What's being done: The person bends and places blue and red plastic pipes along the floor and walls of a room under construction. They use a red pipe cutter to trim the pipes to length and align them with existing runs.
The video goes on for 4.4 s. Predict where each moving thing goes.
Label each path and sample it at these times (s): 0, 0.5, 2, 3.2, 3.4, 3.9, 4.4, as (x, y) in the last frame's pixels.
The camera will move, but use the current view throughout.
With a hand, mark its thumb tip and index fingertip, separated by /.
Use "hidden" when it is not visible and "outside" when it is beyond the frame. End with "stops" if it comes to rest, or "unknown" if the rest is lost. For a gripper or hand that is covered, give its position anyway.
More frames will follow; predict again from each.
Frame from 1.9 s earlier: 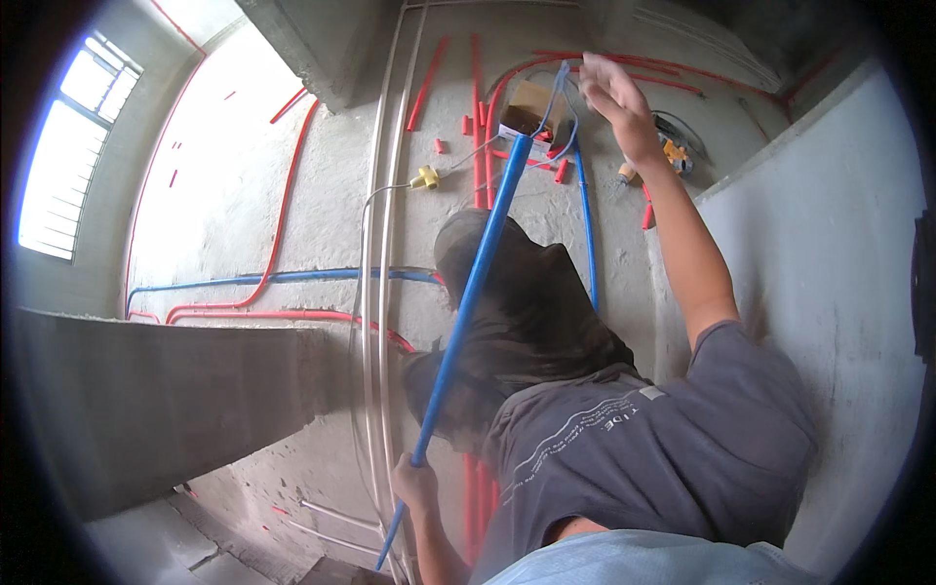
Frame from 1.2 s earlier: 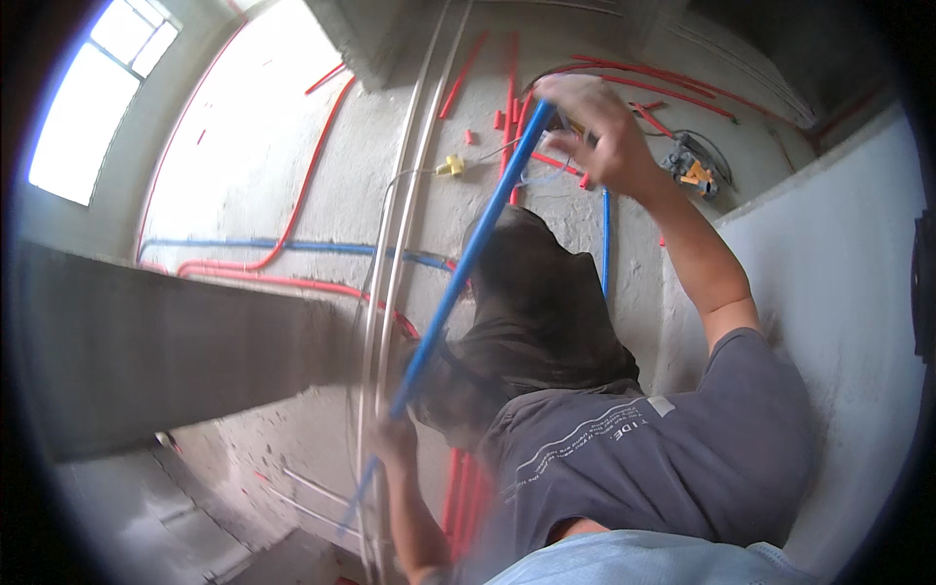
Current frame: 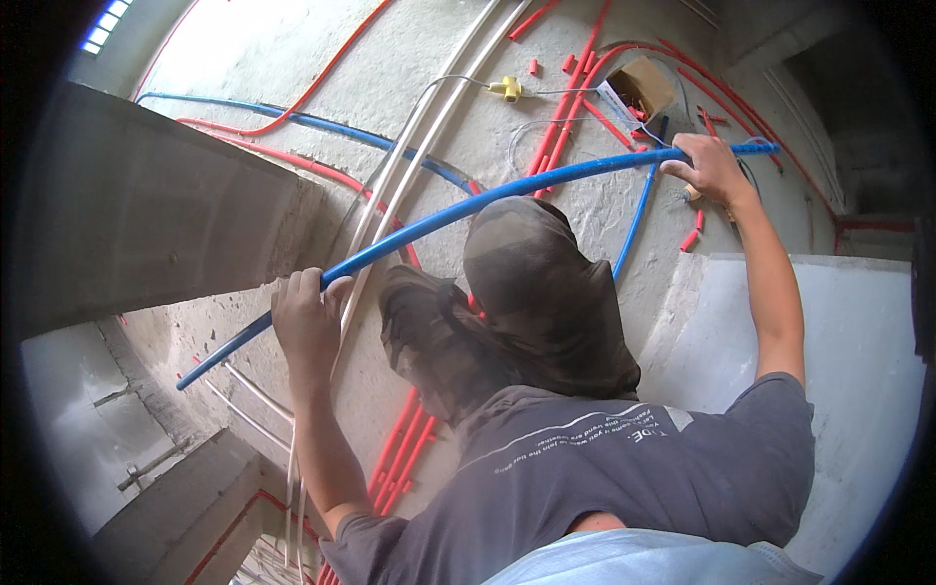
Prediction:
blue plastic pipe: (456, 212) (467, 217) (463, 236) (455, 207) (457, 210) (452, 196) (440, 189)
left hand: (345, 278)/(323, 283) (374, 310)/(352, 328) (414, 299)/(418, 339) (407, 330)/(425, 367) (418, 340)/(439, 372) (407, 358)/(431, 386) (399, 384)/(424, 408)
right hand: (662, 167)/(687, 159) (670, 210)/(699, 216) (670, 213)/(696, 210) (663, 207)/(692, 222) (656, 214)/(688, 232) (628, 198)/(663, 213) (598, 170)/(630, 182)

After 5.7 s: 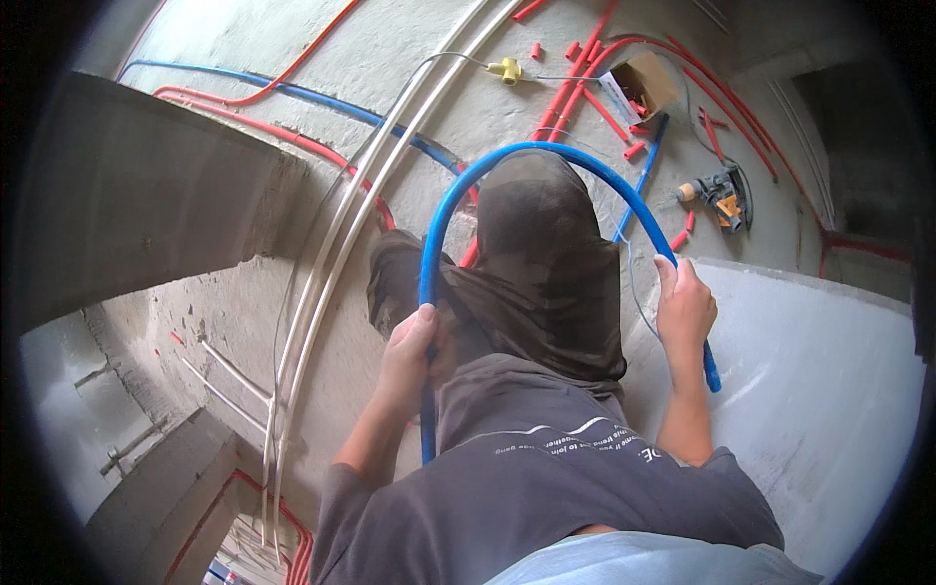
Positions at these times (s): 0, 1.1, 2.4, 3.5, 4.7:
blue plastic pipe: (461, 186) (466, 163) (483, 158) (513, 142) (438, 147)
pipe bending spring with pull wire: (632, 278) (644, 230) (625, 233) (638, 338) (651, 314)
left hand: (426, 305)/(438, 340) (372, 187)/(423, 217) (461, 162)/(452, 194) (485, 154)/(487, 175) (348, 224)/(364, 249)
right hand: (660, 259)/(673, 281) (652, 213)/(670, 230) (611, 167)/(583, 177) (655, 238)/(628, 216) (565, 175)/(537, 158)

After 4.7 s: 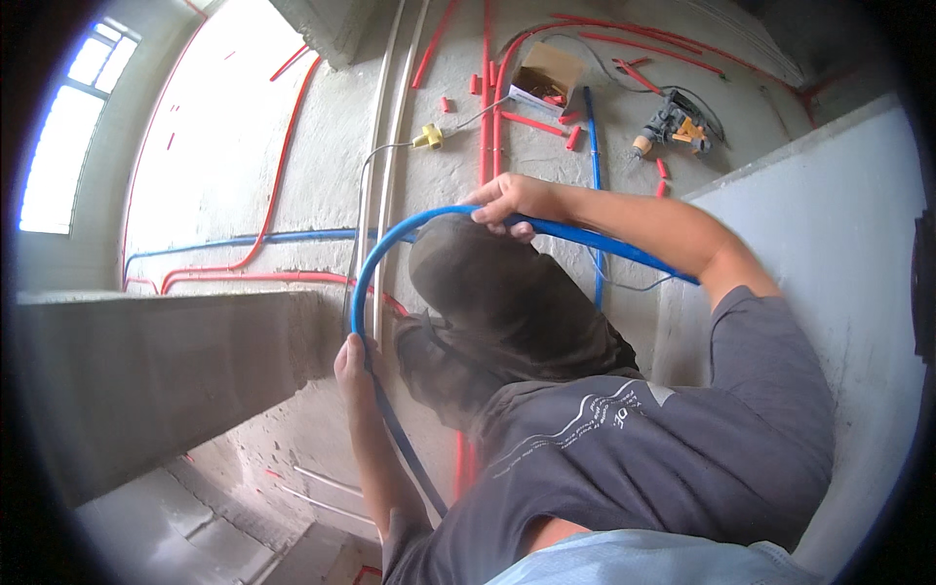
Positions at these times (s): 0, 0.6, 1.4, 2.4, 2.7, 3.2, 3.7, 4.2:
blue plastic pipe: (379, 250) (388, 250) (391, 251) (400, 249) (413, 248) (414, 230) (417, 224) (391, 252)
pipe bending spring with pull wire: (629, 287) (610, 281) (609, 280) (608, 316) hidden hidden hidden (629, 342)
left hand: (349, 335)/(371, 347) (366, 377)/(387, 382) (372, 372)/(395, 383) (390, 337)/(406, 354) (399, 291)/(409, 310) (396, 254)/(410, 260) (397, 253)/(413, 264) (385, 326)/(408, 344)
right hand: (477, 219)/(456, 215) (507, 227)/(476, 215) (523, 233)/(494, 224) (547, 235)/(526, 215) (501, 179)/(479, 195) (524, 187)/(502, 180) (557, 216)/(533, 198) (484, 207)/(466, 201)

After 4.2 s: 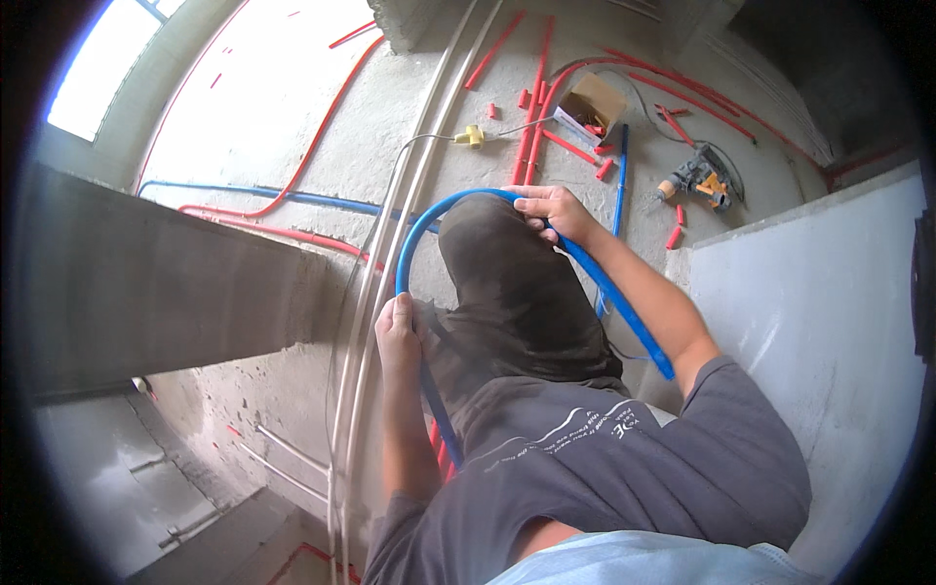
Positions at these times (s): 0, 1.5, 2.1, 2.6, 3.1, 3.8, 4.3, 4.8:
blue plastic pipe: (421, 224) (311, 207) (215, 269) (108, 520) hidden hidden hidden hidden
pipe bending spring with pull wire: (626, 355) hidden hidden hidden hidden (595, 555) (488, 450) (590, 467)
left hand: (397, 292)/(415, 315) (290, 318)/(281, 341) (191, 386)/(187, 386) (287, 553)/(251, 551) outside outside outside/(610, 584) outside
right hand: (517, 203)/(501, 195) (443, 151)/(458, 161) (301, 194)/(302, 189) (79, 469)/(86, 452) unknown

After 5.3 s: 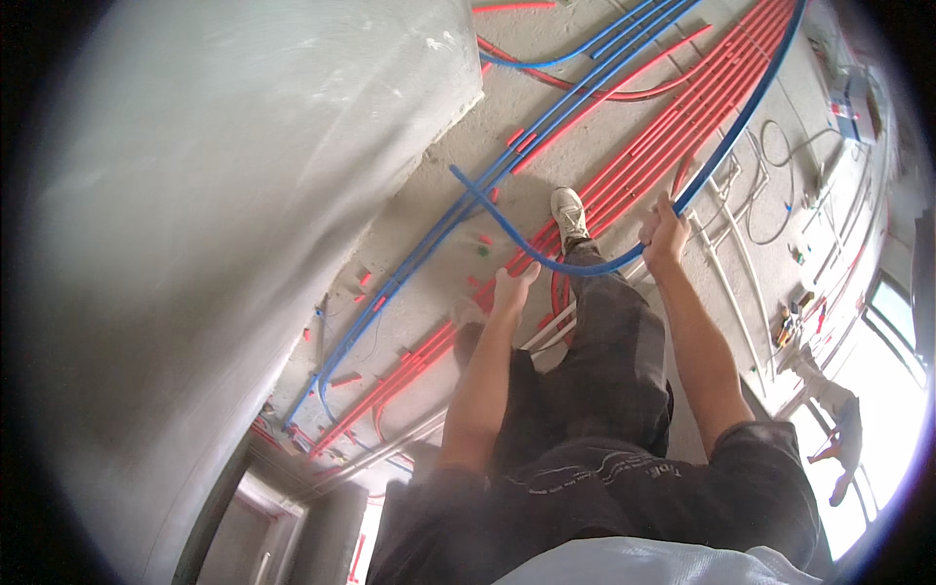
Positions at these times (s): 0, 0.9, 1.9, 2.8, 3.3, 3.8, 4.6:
blue plastic pipe: (638, 252) (576, 191) (601, 179) (626, 127) (634, 166) (637, 166) (648, 165)
left hand: (525, 263)/(510, 265) (492, 181)/(495, 186) (510, 174)/(510, 169) (508, 117)/(516, 120) (510, 146)/(524, 162) (509, 158)/(524, 175) (520, 152)/(535, 170)
right hand: (667, 193)/(665, 211) (623, 128)/(620, 137) (639, 100)/(634, 103) (663, 79)/(657, 84) (696, 116)/(685, 122) (692, 122)/(681, 124) (598, 181)/(613, 171)

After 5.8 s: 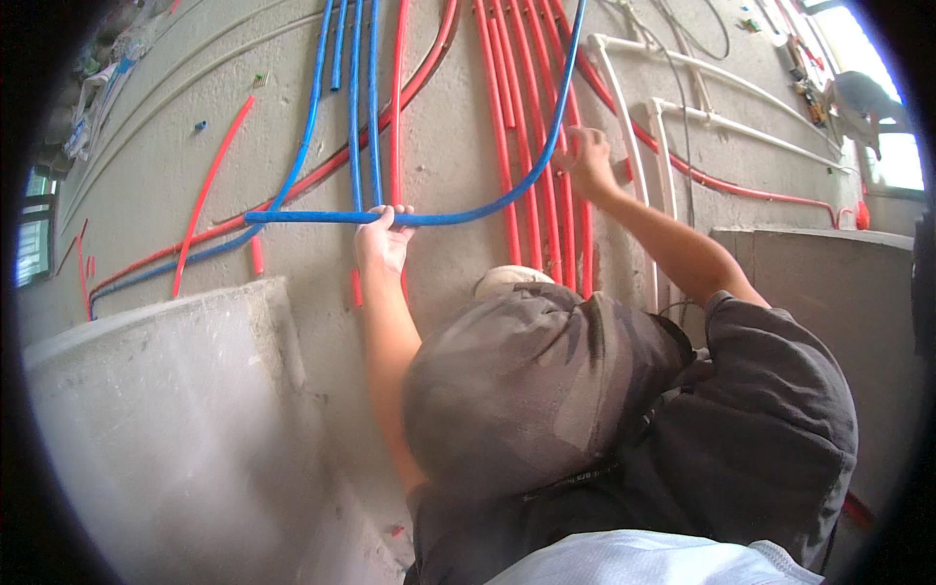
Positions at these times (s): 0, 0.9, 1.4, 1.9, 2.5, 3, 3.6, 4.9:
blue plastic pipe: (535, 173) (517, 251) (501, 278) (468, 309) (352, 278) (351, 263) (348, 259) (348, 270)
left hand: (386, 206)/(385, 205) (411, 343)/(405, 344) (389, 366)/(390, 370) (355, 386)/(359, 388) (335, 385)/(333, 395) (329, 372)/(326, 396) (326, 385)/(325, 397) (326, 367)/(322, 395)
right hand: (552, 155)/(567, 132) (495, 116)/(497, 117) (489, 174)/(490, 168) (452, 229)/(458, 226) (333, 264)/(341, 261) (326, 156)/(343, 168) (326, 163)/(339, 173) (331, 163)/(345, 167)

